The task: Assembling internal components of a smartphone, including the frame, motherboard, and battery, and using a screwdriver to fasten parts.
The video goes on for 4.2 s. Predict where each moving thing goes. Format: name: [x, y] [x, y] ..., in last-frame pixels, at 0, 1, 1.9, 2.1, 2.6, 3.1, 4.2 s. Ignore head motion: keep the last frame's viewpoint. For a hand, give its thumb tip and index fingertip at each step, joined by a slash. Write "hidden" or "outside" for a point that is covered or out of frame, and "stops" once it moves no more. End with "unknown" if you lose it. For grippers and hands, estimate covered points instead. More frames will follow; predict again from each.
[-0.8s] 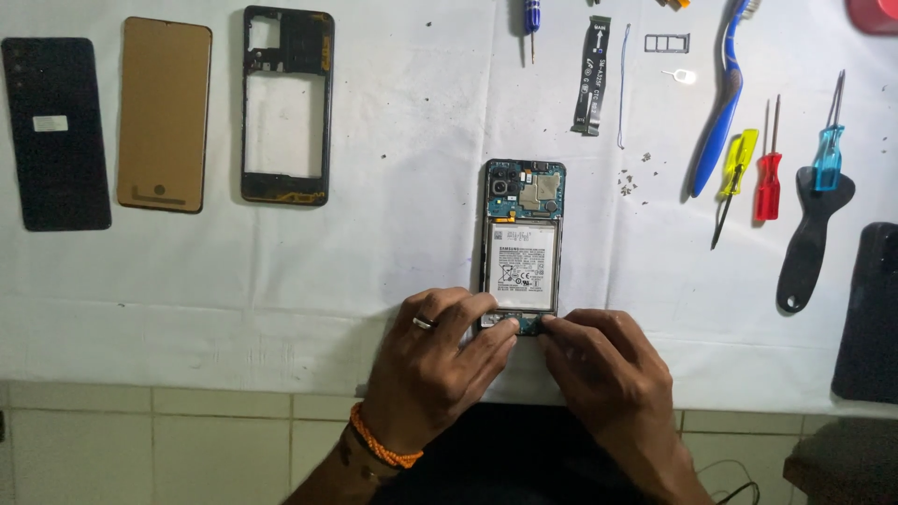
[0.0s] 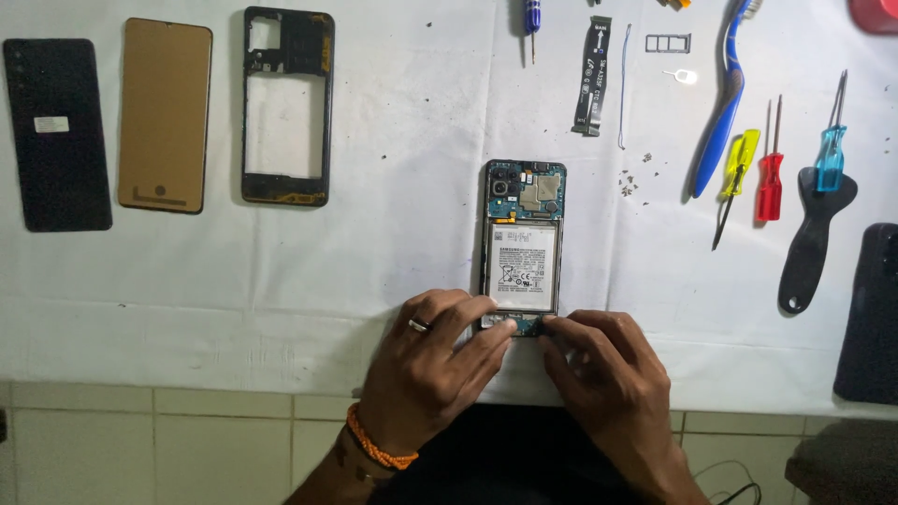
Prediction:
yellow-handled screwdriver: [732, 180] [732, 180] [732, 180] [732, 180] [732, 180] [736, 177] [754, 204]
left hand: [507, 335]/[506, 319] [505, 335]/[511, 325] [526, 357]/[520, 331] stops
right hand: [546, 341]/[549, 319] [549, 350]/[547, 327] [574, 355]/[572, 342] outside/[598, 482] [872, 400]/[832, 376] [720, 178]/[763, 153] [738, 206]/[774, 196]

